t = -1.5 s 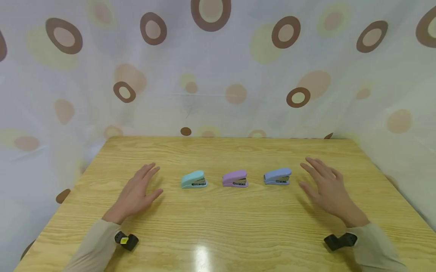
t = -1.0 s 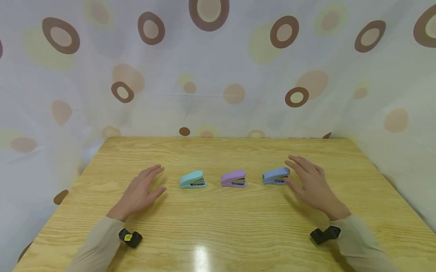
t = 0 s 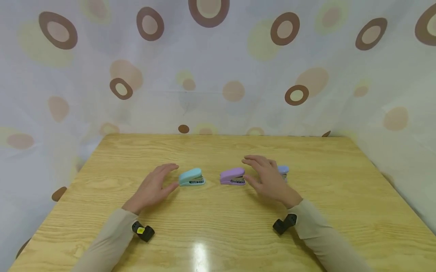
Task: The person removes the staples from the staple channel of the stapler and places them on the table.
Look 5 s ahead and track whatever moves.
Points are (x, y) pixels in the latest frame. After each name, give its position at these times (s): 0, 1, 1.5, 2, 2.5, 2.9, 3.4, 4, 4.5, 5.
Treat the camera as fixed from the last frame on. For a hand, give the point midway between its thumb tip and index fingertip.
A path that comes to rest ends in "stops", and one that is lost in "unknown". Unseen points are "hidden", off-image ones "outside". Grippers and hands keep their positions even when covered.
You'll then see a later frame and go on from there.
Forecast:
mint green stapler: (191, 178) (191, 178) (193, 178) (193, 178) (193, 177) (193, 177) (191, 178) (187, 179) (183, 179) (181, 179)
left hand: (185, 173) (199, 173) (202, 173) (201, 173) (201, 173) (200, 172) (198, 169) (186, 169) (174, 173) (170, 175)
right hand: (246, 168) (218, 171) (214, 175) (208, 176) stops

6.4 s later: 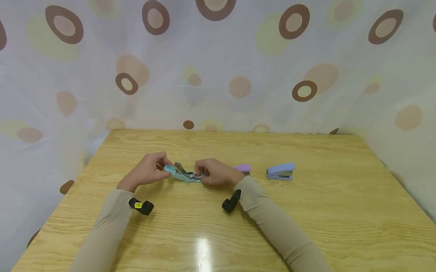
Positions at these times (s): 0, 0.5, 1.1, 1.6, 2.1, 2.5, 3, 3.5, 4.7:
mint green stapler: (185, 175) (185, 177) (187, 178) (187, 178) (187, 179) (185, 180) (183, 179) (185, 179) (202, 177)
silver strip of staples: (200, 176) hidden hidden hidden (219, 205) (221, 214) stops
left hand: (176, 170) (177, 170) (177, 170) (178, 170) (178, 170) (178, 170) (178, 170) (182, 166) (195, 159)
right hand: (206, 175) (206, 174) (208, 175) (214, 189) (221, 205) (221, 212) (222, 210) (228, 185) (252, 162)

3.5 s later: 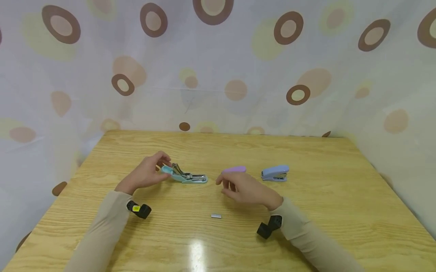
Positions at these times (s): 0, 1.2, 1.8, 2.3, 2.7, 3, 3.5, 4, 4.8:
left hand: (178, 167) (191, 160) (209, 158) (223, 162) (232, 169) (240, 169) (247, 169) (248, 170) (244, 168)
right hand: (224, 186) (248, 163) (250, 164) (249, 167) (247, 173) (248, 176) stops

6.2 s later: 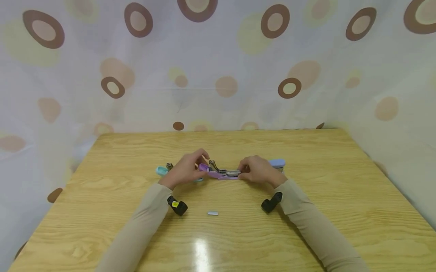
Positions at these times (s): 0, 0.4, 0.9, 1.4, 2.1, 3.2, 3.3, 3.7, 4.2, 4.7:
left hand: (214, 165) (221, 165) (230, 171) (232, 173) (229, 174) stops

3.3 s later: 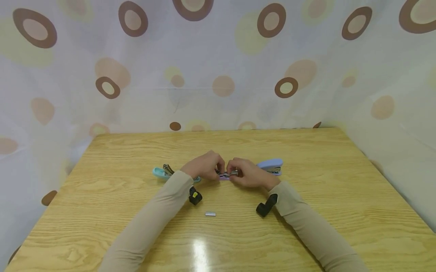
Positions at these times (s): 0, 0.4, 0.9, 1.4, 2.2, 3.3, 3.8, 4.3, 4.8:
purple stapler: (223, 176) (224, 176) (224, 176) (223, 177) (224, 175) (209, 171) stops
silver strip of staples: (232, 173) (233, 173) (236, 169) (233, 180) (231, 206) (232, 211) stops
left hand: (224, 175) (225, 175) (225, 175) (225, 175) (224, 174) (234, 168) (253, 164) (265, 162) (272, 163)
right hand: (234, 175) (235, 173) (237, 169) (235, 178) (234, 204) (249, 184) (269, 162) (278, 156) (281, 163)

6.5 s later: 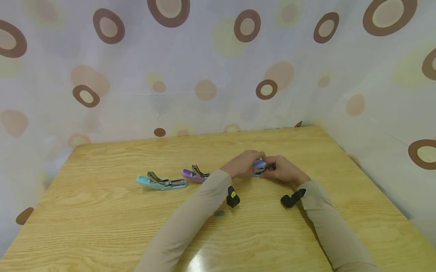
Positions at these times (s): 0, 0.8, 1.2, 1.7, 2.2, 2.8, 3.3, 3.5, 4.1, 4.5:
blue stapler: (259, 167) (258, 169) (253, 169) (251, 170) (248, 173) (243, 174) stops
left hand: (263, 163) (263, 165) (260, 163) (256, 162) (245, 166) (233, 169) (230, 169) stops
right hand: (264, 171) (264, 173) (264, 174) (261, 174) (260, 174) (260, 174) (260, 176) (258, 175) stops

